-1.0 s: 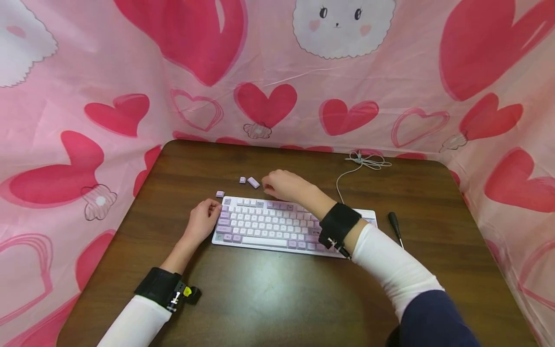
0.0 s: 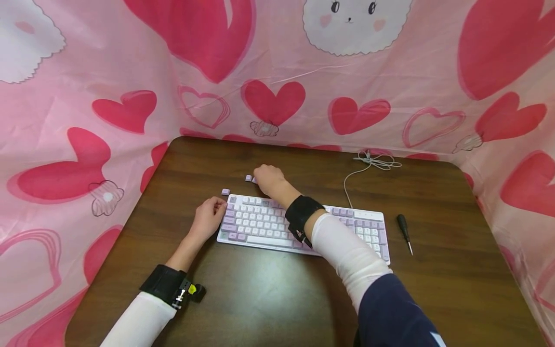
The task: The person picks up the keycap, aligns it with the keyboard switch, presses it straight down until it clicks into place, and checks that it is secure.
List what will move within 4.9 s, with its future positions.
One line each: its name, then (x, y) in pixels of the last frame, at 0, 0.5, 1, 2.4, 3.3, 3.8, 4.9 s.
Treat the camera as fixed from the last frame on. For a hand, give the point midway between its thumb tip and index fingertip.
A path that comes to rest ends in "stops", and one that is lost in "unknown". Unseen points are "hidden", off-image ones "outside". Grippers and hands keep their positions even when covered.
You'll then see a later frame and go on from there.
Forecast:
wide purple keycap: (255, 180) (259, 183) (278, 196) (323, 230) (321, 231) (321, 232) (329, 227)
left hand: (223, 206) (223, 206) (223, 205) (223, 206) (223, 205) (223, 206) (243, 191)
right hand: (257, 179) (262, 181) (280, 195) (326, 234) (324, 233) (325, 235) (388, 220)

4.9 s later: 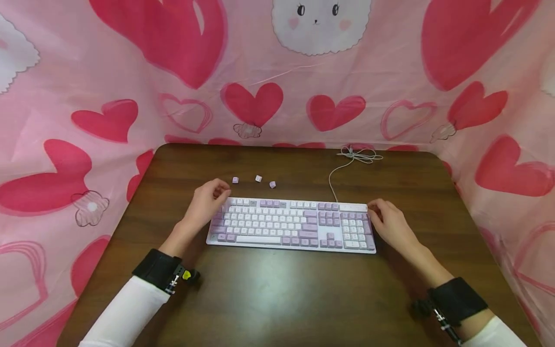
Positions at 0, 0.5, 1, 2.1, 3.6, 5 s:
small purple keycap: (272, 184) (272, 184) (274, 186) (286, 201) stops
left hand: (228, 192) (269, 187) (274, 188) (287, 205) (285, 208) (260, 182)

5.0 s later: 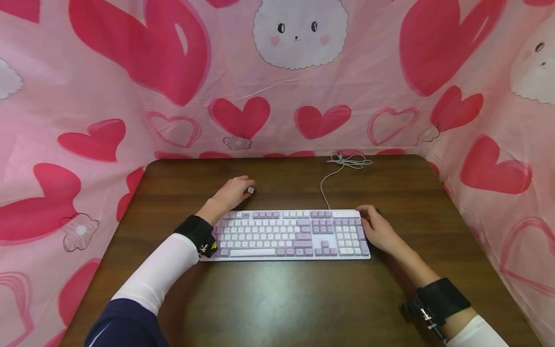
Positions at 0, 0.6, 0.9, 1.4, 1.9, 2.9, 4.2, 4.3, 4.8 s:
small white keycap: (251, 190) (251, 197) (249, 204) (248, 212) (245, 213) hidden (245, 213) stops
left hand: (252, 192) (251, 198) (250, 205) (248, 214) (246, 218) (250, 221) (225, 192) (227, 192) (224, 196)

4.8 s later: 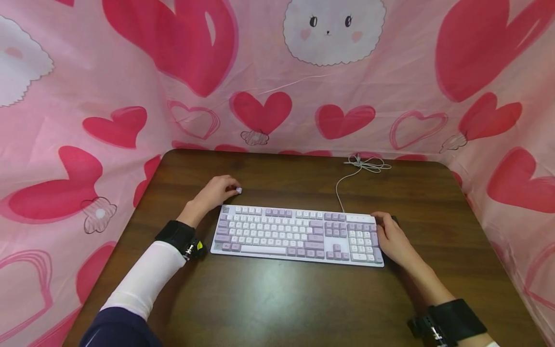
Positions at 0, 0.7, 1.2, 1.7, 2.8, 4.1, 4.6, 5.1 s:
small purple keycap: (238, 190) (226, 207) stops
medium purple keycap: hidden hidden hidden hidden hidden (219, 203) (212, 215) (215, 242)
left hand: (238, 191) (225, 207) (224, 208) (226, 209) (227, 211) (220, 204) (213, 218) (217, 245)

